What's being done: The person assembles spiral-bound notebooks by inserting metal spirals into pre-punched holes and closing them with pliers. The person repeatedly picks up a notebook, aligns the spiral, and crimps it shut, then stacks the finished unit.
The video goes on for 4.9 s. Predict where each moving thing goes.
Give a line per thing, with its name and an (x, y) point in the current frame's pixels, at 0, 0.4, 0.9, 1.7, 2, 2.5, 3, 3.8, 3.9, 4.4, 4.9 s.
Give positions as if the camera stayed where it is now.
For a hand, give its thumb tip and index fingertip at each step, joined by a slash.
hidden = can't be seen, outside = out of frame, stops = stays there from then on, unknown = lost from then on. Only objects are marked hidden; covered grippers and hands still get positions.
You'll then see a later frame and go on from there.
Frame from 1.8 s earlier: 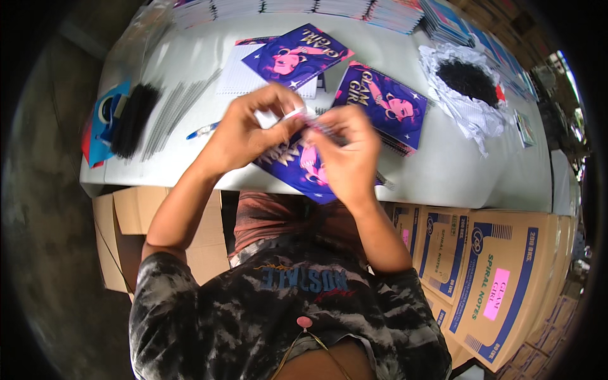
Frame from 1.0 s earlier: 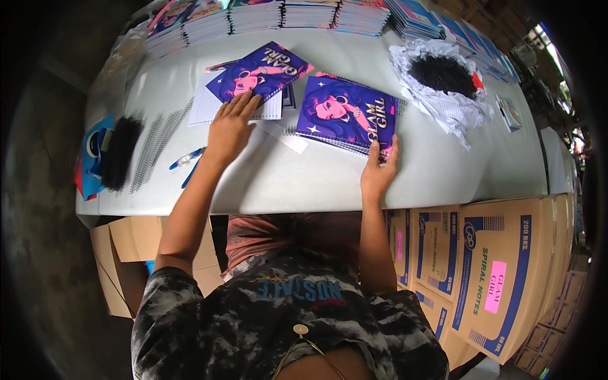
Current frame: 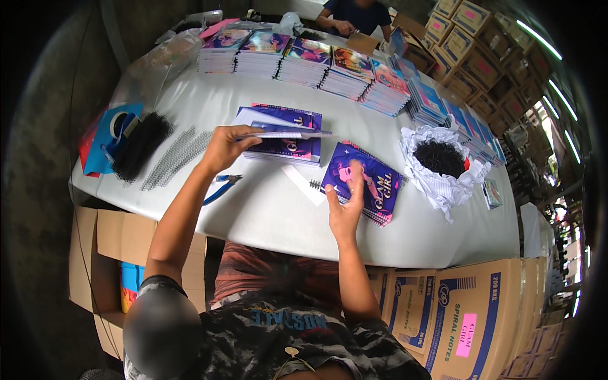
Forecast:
purple Glam Girl notebook: (283, 133) (291, 205) (295, 198) (287, 205) (290, 201) (289, 201) (290, 204) (279, 230) (291, 225) (282, 223) (292, 216)
metal spiral coil: hidden hidden hidden (190, 163) (208, 175) (220, 179) (218, 171) (222, 179) (234, 176) (241, 170) (249, 164)
left hand: (258, 141)/(261, 135) (262, 189)/(262, 182) (267, 183)/(258, 152) (215, 149)/(207, 142) (224, 154)/(235, 154) (242, 160)/(238, 184) (242, 175)/(246, 165) (256, 202)/(209, 144) (264, 258)/(258, 204) (270, 236)/(246, 168) (298, 196)/(275, 168)
right hand: (329, 186)/(355, 164) (301, 218)/(307, 200) (312, 211)/(315, 203) (315, 214)/(315, 199) (319, 212)/(321, 197) (319, 212)/(318, 200) (315, 219)/(315, 206) (296, 240)/(295, 223) (302, 236)/(303, 221) (294, 237)/(294, 225) (303, 222)/(303, 208)

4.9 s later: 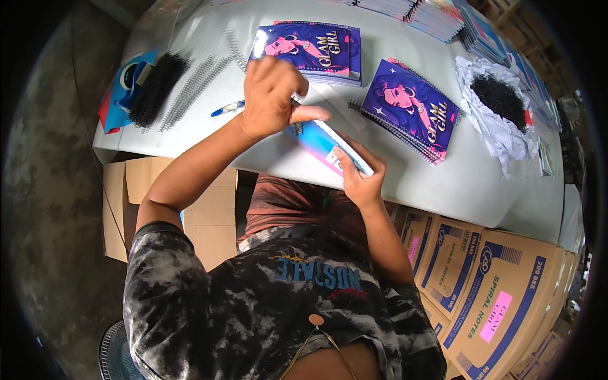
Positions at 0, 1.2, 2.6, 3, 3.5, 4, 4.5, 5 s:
purple Glam Girl notebook: (323, 142) (300, 136) (341, 165) (360, 157) (361, 158) (415, 106) (418, 103) (419, 101)
purple Glam Girl notebook: (302, 47) (302, 47) (302, 47) (302, 47) (302, 47) (302, 47) (302, 47) (298, 67)
metal spiral coil: (261, 81) (276, 107) (380, 151) (402, 142) (411, 146) (431, 84) (432, 81) (432, 77)
left hand: (327, 116)/(296, 83) (313, 205)/(321, 147) (323, 137)/(332, 120) (348, 116)/(357, 110) (353, 119)/(359, 104) (389, 90)/(377, 82) (383, 83)/(377, 89) (297, 87)/(308, 69)
right hand: (337, 150)/(337, 132) (330, 153)/(328, 134) (349, 156)/(362, 100) (375, 131)/(381, 119) (385, 132)/(395, 121) (447, 137)/(451, 133) (448, 134)/(455, 131) (387, 130)/(430, 105)

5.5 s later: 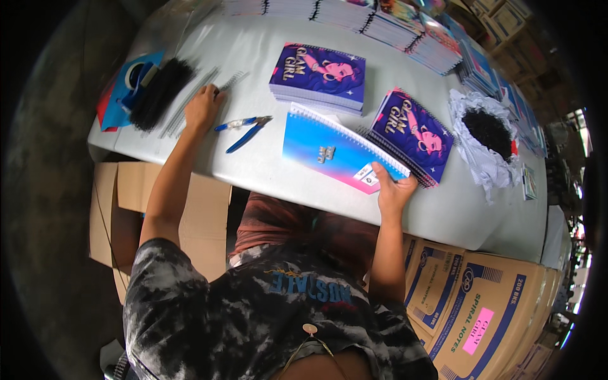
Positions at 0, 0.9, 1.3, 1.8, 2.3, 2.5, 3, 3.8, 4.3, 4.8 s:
purple Glam Girl notebook: (339, 151) (344, 148) (344, 148) (344, 147) (337, 153) (336, 153) (338, 148) (321, 175) (326, 181) (318, 182)
metal spiral coil: (207, 103) (251, 122) (255, 121) (249, 121) (261, 109) (264, 103) (252, 96) (254, 113) (275, 125) (275, 123)
left hand: (223, 93)/(215, 87) (293, 98)/(288, 118) (298, 83)/(283, 111) (299, 87)/(281, 113) (294, 118)/(302, 96) (296, 117)/(306, 102) (293, 101)/(305, 87) (290, 182)/(279, 128) (299, 224)/(311, 164) (317, 215)/(318, 153)
right hand: (373, 164)/(378, 154) (373, 164)/(376, 148) (372, 166)/(375, 151) (371, 167)/(374, 152) (364, 170)/(365, 155) (362, 171)/(362, 156) (365, 168)/(366, 151) (345, 186)/(346, 168) (347, 189)/(346, 173) (337, 189)/(337, 170)

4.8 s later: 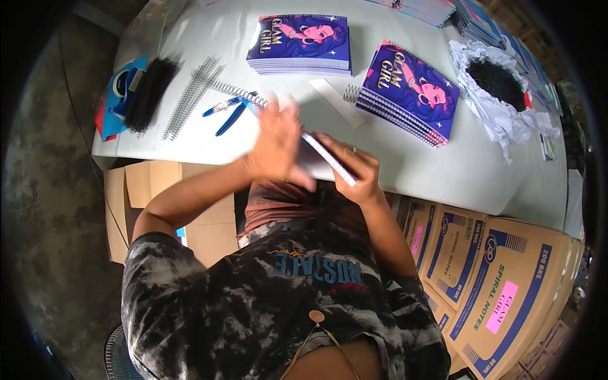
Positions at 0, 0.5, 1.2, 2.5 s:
purple Glam Girl notebook: (309, 150) (307, 146) (303, 123) (330, 170)
metal spiral coil: (249, 97) (247, 101) (288, 98) (355, 144)
left hand: (313, 186)/(297, 119) (321, 158)/(282, 69) (330, 219)/(350, 157) (315, 137)/(319, 124)
right hand: (330, 155)/(322, 135) (323, 154)/(315, 132) (320, 153)/(328, 122) (339, 138)/(338, 124)

